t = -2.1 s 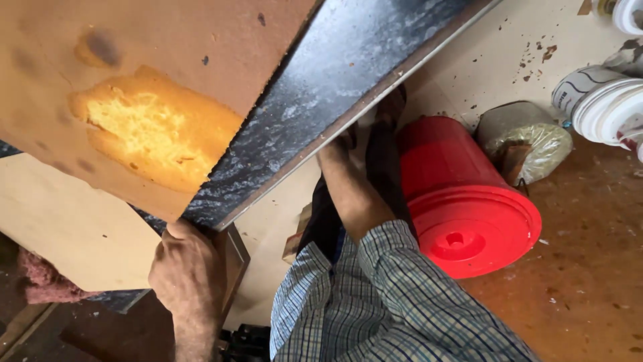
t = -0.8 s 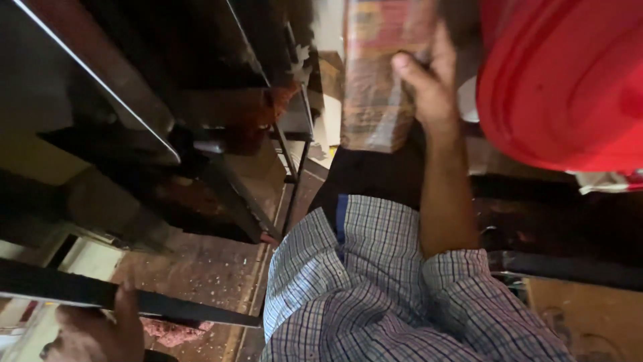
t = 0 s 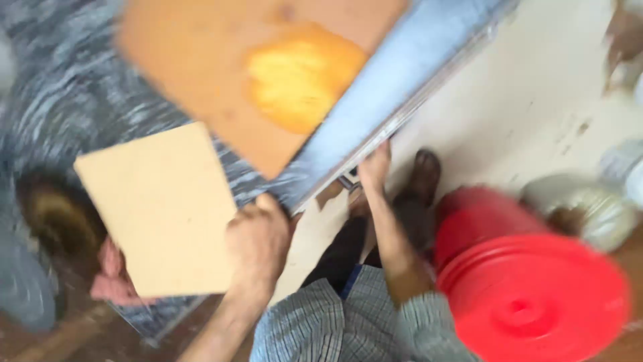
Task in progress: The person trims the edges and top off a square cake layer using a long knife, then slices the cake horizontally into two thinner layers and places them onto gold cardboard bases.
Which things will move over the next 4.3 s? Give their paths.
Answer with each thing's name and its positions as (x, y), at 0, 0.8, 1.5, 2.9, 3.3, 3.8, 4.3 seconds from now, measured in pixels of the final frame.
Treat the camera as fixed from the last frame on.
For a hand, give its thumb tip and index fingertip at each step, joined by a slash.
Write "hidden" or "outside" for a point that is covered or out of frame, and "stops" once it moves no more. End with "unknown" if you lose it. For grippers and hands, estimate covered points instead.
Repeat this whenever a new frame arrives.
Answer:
long red-handled knife: hidden outside outside outside outside (566, 8) (563, 14)
square gold cake board: (163, 211) (41, 270) (88, 246) hidden hidden hidden hidden
square cake layer with brown crust: (261, 60) (261, 60) (261, 60) (261, 60) (322, 84) (396, 63) (396, 63)
left hand: (288, 214)/(263, 219) (103, 330)/(89, 318) (115, 331)/(118, 327) (306, 72)/(221, 54) (432, 10)/outside (420, 34)/outside (423, 33)/(361, 7)
right hand: (364, 148)/(375, 133) (433, 236)/(426, 204) (485, 171)/(488, 124) outside/(639, 72) (613, 115)/(573, 127) (585, 117)/(567, 136) (577, 116)/(559, 138)

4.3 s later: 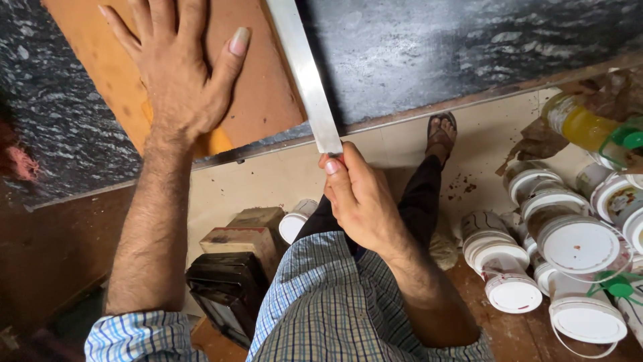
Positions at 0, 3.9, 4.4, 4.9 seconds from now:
long red-handled knife: (309, 85) (242, 165) (231, 158) (221, 158)
right hand: (330, 162)/(322, 172) (267, 222)/(261, 215) (248, 196)/(251, 202) (237, 195)/(241, 203)

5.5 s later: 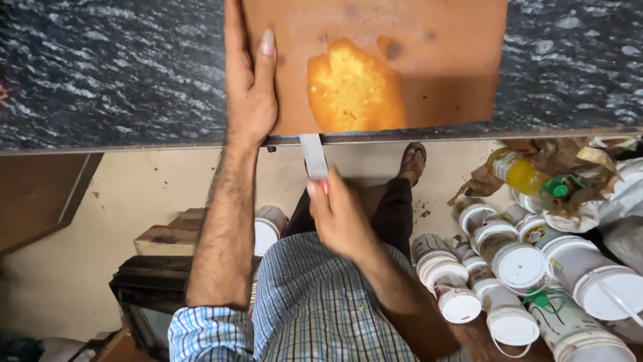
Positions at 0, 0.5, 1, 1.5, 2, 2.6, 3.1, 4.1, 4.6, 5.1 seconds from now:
long red-handled knife: (311, 147) (293, 150) (362, 249) outside outside outside stops
square cake layer with brown crust: (377, 45) (377, 45) (377, 45) outside hidden (335, 22) (344, 9) (360, 33) (360, 33) (343, 19)
left hand: (270, 41)/(236, 1) (262, 40)/(239, 9) (228, 39)/(211, 8) (309, 12)/outside unknown
right hand: (312, 184)/(314, 188) (306, 184)/(307, 190) (409, 329)/(399, 319) (584, 309)/(569, 305) (579, 96)/(594, 100) (499, 51)/(509, 17) (452, 30)/outside outside (504, 66)/(507, 46) (436, 24)/(447, 9)

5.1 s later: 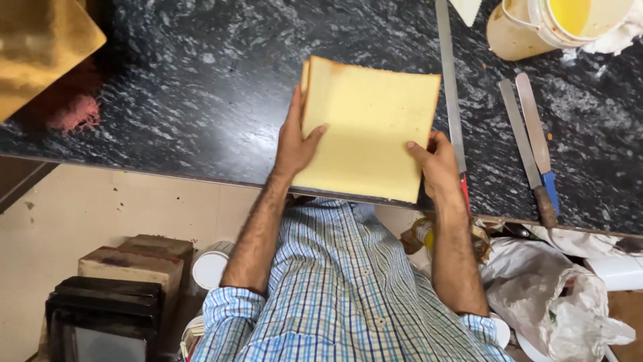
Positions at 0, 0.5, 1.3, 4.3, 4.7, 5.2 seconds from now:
long red-handled knife: (453, 106) (453, 106) (449, 158) (375, 207) (366, 203) (371, 196)
square cake layer with brown crust: (367, 131) (286, 125) (215, 118) stops
left hand: (323, 128)/(298, 90) (232, 122)/(229, 96) (386, 158)/(372, 108) (388, 153)/(370, 121) (386, 154)/(370, 120) unknown
right hand: (410, 144)/(415, 136) (336, 151)/(342, 133) (437, 221)/(450, 200) (351, 230)/(349, 234) (344, 222)/(341, 229) (350, 219)/(347, 225)

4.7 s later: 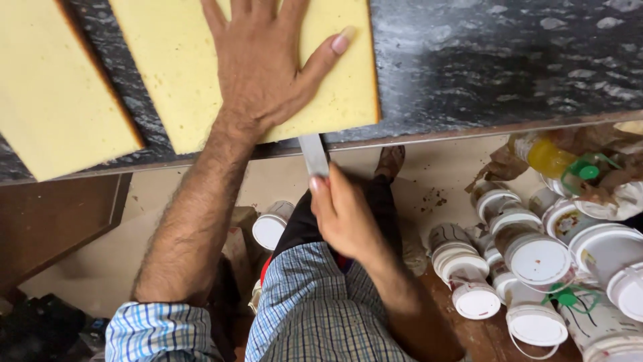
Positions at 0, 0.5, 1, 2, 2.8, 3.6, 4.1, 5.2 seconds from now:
long red-handled knife: (312, 147) (309, 131) (292, 138) (265, 139) (234, 142) (211, 143) (433, 244) outside
square yellow cake layer: (251, 50) (251, 50) (251, 50) (251, 50) (251, 50) (251, 50) (251, 50) outside
right hand: (315, 183)/(318, 192) (322, 176)/(324, 186) (307, 204)/(306, 203) (295, 184)/(296, 191) (275, 196)/(279, 204) (275, 202)/(271, 199) (493, 340)/(488, 330) outside

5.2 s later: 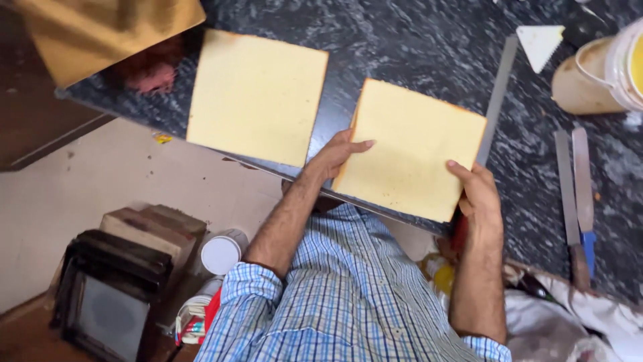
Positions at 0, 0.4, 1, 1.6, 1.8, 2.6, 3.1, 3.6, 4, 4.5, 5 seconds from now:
square gold cake board: (106, 20) (106, 20) (106, 20) (106, 20) (106, 20) (106, 20) (106, 20) (162, 37) (364, 99) (429, 173) (434, 175)
square yellow cake layer: (410, 149) (414, 154) (293, 120) (245, 115) stops
square yellow cake layer: hidden hidden (432, 156) (432, 156) (432, 156) (408, 156) (306, 131) (316, 140) (518, 237) (421, 168) (438, 177)
left hand: (371, 144)/(376, 135) (381, 149)/(382, 134) (246, 106)/(247, 92) (310, 115)/(286, 78) (328, 112)/(305, 83) (360, 137)/(357, 118) (163, 134)/(148, 130) (97, 117)/(97, 102) (297, 164)/(297, 159) (339, 207)/(337, 205) (400, 166)/(384, 128)
right hand: (450, 163)/(446, 158) (447, 172)/(447, 159) (327, 136)/(331, 122) (415, 144)/(454, 128) (437, 148)/(458, 139) (457, 178)/(455, 156) (389, 128)/(348, 124) (421, 167)/(388, 150) (472, 203)/(446, 189) (481, 190)/(460, 175) (502, 224)/(486, 211)

